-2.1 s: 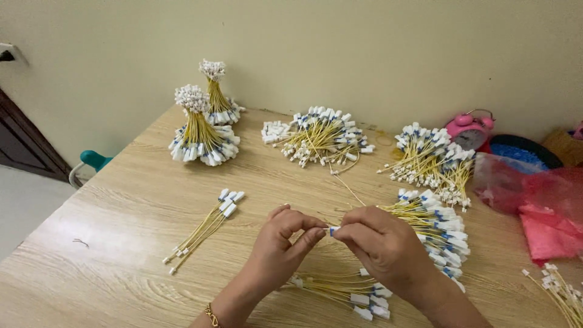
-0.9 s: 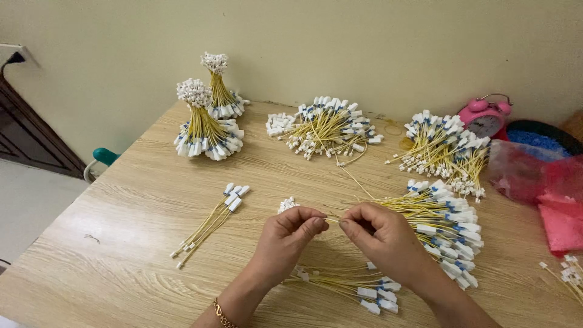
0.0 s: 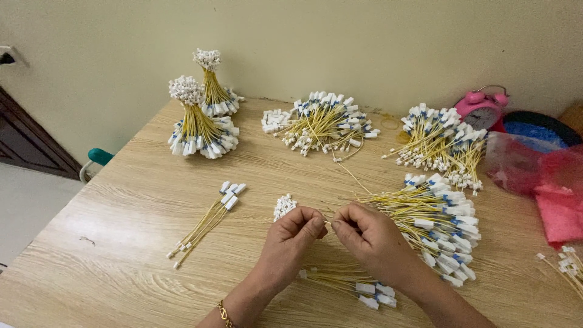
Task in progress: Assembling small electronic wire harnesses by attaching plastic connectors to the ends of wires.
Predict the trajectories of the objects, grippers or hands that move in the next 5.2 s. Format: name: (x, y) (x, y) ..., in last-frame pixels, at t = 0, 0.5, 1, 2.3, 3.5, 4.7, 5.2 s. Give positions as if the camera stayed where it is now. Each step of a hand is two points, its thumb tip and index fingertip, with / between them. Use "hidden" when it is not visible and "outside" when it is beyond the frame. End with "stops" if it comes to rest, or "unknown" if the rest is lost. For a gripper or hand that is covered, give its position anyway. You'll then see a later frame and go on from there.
left hand: (319, 220)/(325, 226) (309, 216)/(314, 227) (286, 224)/(281, 218) (314, 224)/(318, 220) (317, 229)/(322, 223) (319, 230)/(323, 226) (322, 232)/(325, 228)

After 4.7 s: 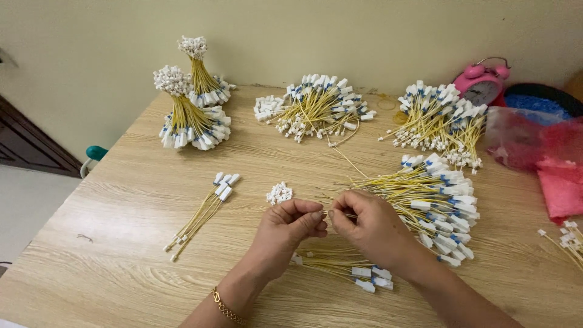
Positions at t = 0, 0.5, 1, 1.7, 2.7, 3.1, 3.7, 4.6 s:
yellow wire harness with white and blue plug: (331, 213) (331, 213) (330, 212) (330, 211) (329, 213) (328, 215) (329, 213) (328, 243)
left hand: (316, 214)/(320, 211) (319, 216)/(323, 213) (317, 213)/(320, 211) (321, 215)/(324, 212) (319, 216)/(322, 212) (316, 215)/(320, 212) (320, 216)/(324, 214) (318, 248)/(317, 239)
right hand: (334, 215)/(337, 216) (334, 213)/(338, 218) (334, 212)/(334, 217) (331, 214)/(334, 218) (331, 214)/(332, 219) (332, 217)/(330, 219) (328, 215)/(330, 220) (342, 238)/(339, 231)

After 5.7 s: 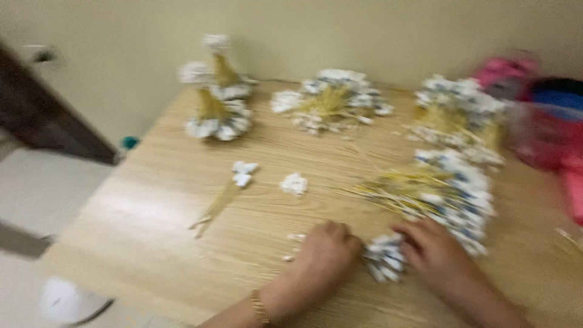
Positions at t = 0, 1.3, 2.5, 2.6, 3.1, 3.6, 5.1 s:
small bunch of yellow wire harnesses: (357, 253) (202, 184) (194, 195) stops
large fan-shaped pile of yellow wires with plugs: (428, 191) (428, 191) (417, 193) (410, 192) (387, 168) (386, 159) (381, 155)
left hand: (349, 258)/(352, 250) (200, 186)/(196, 186) (395, 214)/(402, 181) (378, 204)/(394, 180) (368, 182)/(372, 154) (362, 203)/(359, 156) (349, 185)/(351, 189)
right hand: (401, 246)/(396, 227) (446, 230)/(450, 217) (438, 209)/(473, 182) (430, 206)/(462, 182) (405, 174)/(432, 145) (394, 170)/(399, 162) (371, 178)/(376, 153)

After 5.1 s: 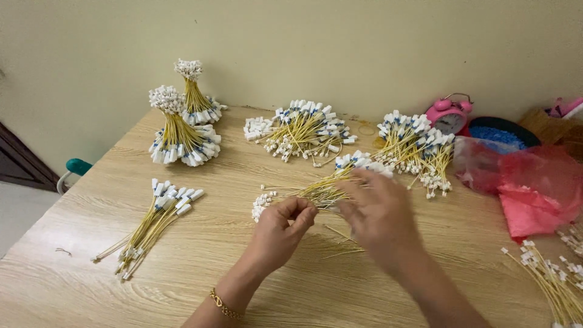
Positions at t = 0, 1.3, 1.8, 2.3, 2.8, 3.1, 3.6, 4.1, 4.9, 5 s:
right hand: (336, 205)/(340, 181) (333, 211)/(332, 213) (327, 216)/(329, 220) (334, 209)/(331, 214) (331, 215)/(330, 219) (331, 213)/(331, 216) (328, 217)/(329, 218) (331, 215)/(334, 221) (328, 215)/(328, 219) (328, 216)/(329, 219)

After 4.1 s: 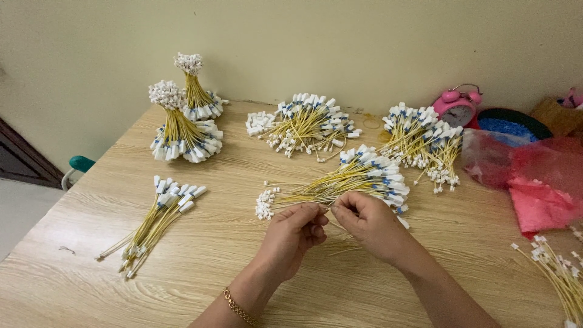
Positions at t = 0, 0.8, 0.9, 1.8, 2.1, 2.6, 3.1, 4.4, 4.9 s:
yellow wire harness with white and blue plug: (332, 208) (327, 209) (327, 210) (335, 223) (332, 221) (330, 227) (332, 223) (332, 228) (332, 232)
handful of small white connectors: (265, 204) (265, 204) (265, 204) (265, 202) (264, 231) hidden hidden (258, 231) (258, 231)
small white plastic connector: hidden hidden hidden hidden hidden hidden (298, 214) (309, 226) (310, 230)
left hand: (314, 206)/(321, 212) (319, 210)/(324, 212) (319, 210)/(324, 213) (262, 217)/(272, 196) (256, 232)/(269, 222) (279, 240)/(278, 235) (292, 215)/(295, 217) (302, 226)/(306, 224) (305, 229)/(308, 227)
right hand: (335, 210)/(339, 216) (333, 211)/(333, 214) (332, 211)/(333, 214) (322, 223)/(325, 227) (320, 222)/(322, 224) (314, 229)/(317, 232) (319, 223)/(322, 226) (316, 228)/(321, 232) (316, 232)/(319, 233)

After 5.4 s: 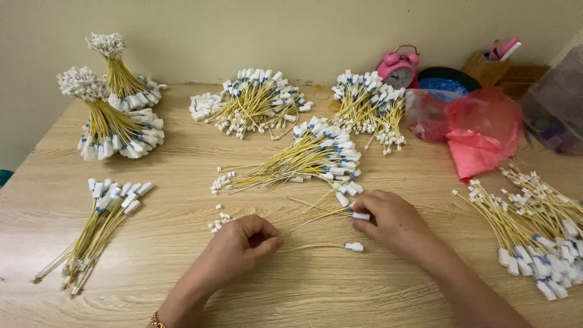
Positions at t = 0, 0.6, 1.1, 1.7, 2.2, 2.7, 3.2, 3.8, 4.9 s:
small white plastic connector: (271, 233) (271, 259) stops
yellow wire harness with white and blue plug: (344, 200) (345, 197) (289, 219) (277, 210) (271, 205) (271, 208) (278, 210) (278, 215) (274, 214)
left hand: (277, 242)/(275, 242) (271, 222)/(267, 212) (282, 226)/(278, 219) (263, 215)/(269, 215) (261, 212)/(266, 206) (259, 213)/(264, 210) (231, 207)/(232, 191) (240, 224)/(231, 220) (253, 218)/(256, 212)
right hand: (355, 225)/(356, 209) (355, 202)/(357, 194) (294, 226)/(292, 210) (276, 217)/(277, 201) (277, 208)/(280, 210) (277, 209)/(280, 214) (279, 212)/(283, 215) stops

